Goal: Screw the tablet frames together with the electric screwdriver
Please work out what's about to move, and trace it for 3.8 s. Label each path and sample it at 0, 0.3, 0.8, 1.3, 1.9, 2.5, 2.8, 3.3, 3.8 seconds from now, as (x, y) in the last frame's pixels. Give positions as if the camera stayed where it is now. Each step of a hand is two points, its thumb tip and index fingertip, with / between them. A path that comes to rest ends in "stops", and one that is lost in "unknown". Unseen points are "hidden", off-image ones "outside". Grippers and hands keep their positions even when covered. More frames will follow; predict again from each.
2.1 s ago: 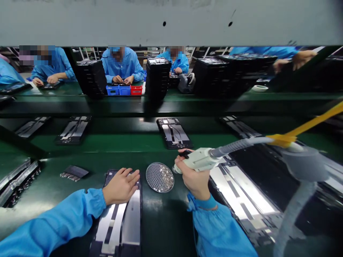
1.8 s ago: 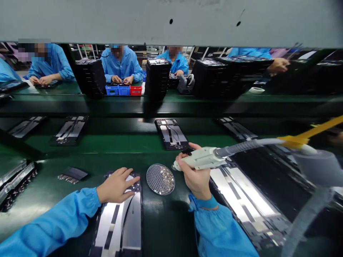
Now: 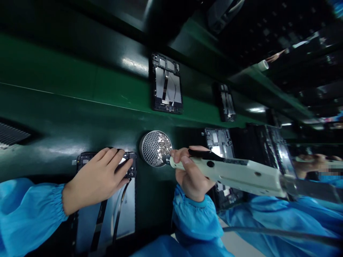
white electric screwdriver: (230, 173) (230, 186) (191, 173) (194, 173) (232, 183) (225, 179) (233, 198) (182, 192) (179, 196)
right hand: (184, 157)/(192, 150) (180, 162)/(196, 153) (152, 159)/(158, 148) (146, 158)/(149, 153) (179, 162)/(193, 156) (178, 161)/(189, 154) (184, 173)/(200, 165) (145, 173)/(149, 164) (142, 175)/(144, 169)

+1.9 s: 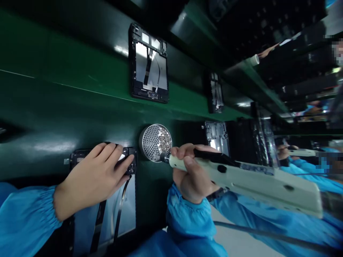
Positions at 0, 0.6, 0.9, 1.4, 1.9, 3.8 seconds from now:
white electric screwdriver: (241, 179) (233, 174) (255, 199) (199, 196) (195, 200) hidden
black and silver tablet frame: (104, 200) (103, 199) (95, 207) (91, 206) (90, 205) hidden
left hand: (126, 173)/(132, 156) (126, 174)/(130, 155) (127, 173)/(130, 155) (131, 174)/(132, 155) (131, 173)/(131, 155) outside
right hand: (183, 158)/(198, 151) (181, 157)/(193, 149) (192, 170)/(216, 163) (149, 172)/(157, 163) (145, 173)/(151, 169) unknown

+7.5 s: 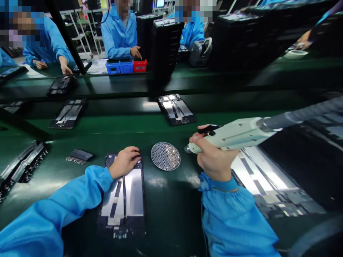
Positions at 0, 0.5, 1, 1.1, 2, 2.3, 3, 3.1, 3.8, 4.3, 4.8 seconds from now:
white electric screwdriver: hidden (224, 152) (197, 153) (197, 154) (154, 148) (153, 150) (154, 151) (155, 150) (195, 156) (185, 157) (148, 160)
black and silver tablet frame: (123, 194) (122, 189) (127, 195) (127, 194) (127, 191) (127, 191) (127, 191) (127, 191) (126, 186) (126, 189) (126, 192)
left hand: (139, 157)/(141, 157) (139, 170)/(142, 159) (146, 181)/(147, 166) (146, 181)/(147, 166) (148, 179)/(150, 167) stops

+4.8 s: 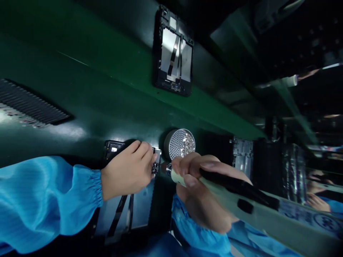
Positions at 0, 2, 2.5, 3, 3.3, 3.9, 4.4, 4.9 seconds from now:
white electric screwdriver: (257, 211) outside (342, 180) (290, 164) (289, 198) (256, 180) outside outside
black and silver tablet frame: (127, 193) outside hidden hidden hidden hidden hidden hidden
black and silver tablet frame: (175, 53) (175, 53) (175, 53) outside (119, 170) (126, 191) stops
left hand: (156, 171)/(154, 153) (65, 249)/(103, 211) (98, 22)/outside outside (90, 223)/(114, 207) (59, 114)/(37, 105) (57, 118)/(51, 117) (137, 139)/(136, 126)
right hand: (181, 174)/(203, 168) outside (314, 152)/(314, 142) (259, 150)/(263, 140) (237, 173)/(246, 167) (214, 161)/(220, 159) (255, 179)/(276, 174) (301, 180)/(330, 172)

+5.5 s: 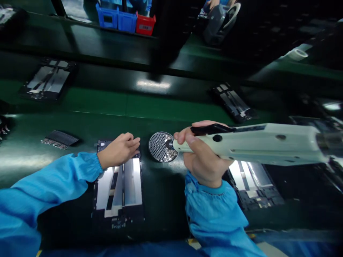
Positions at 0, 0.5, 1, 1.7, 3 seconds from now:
white electric screwdriver: (247, 143) (204, 141) (185, 146) (165, 147) (204, 157)
black and silver tablet frame: (119, 183) (120, 181) (124, 197) (128, 196) (122, 200)
left hand: (139, 151)/(140, 149) (134, 159)/(137, 143) (140, 174)/(140, 158) (143, 174)/(143, 157) (136, 176)/(144, 165)
right hand: (187, 135)/(197, 128) (170, 135)/(176, 126) (155, 142)/(158, 131) (147, 147)/(146, 138) (173, 153)/(177, 145)

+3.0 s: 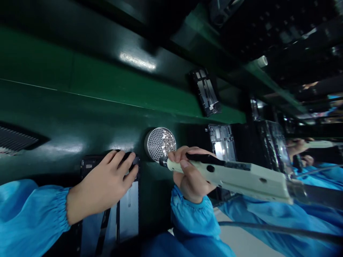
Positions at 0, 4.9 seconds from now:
white electric screwdriver: (228, 176) (278, 141)
right hand: (181, 160)/(191, 154) (260, 143)/(260, 136)

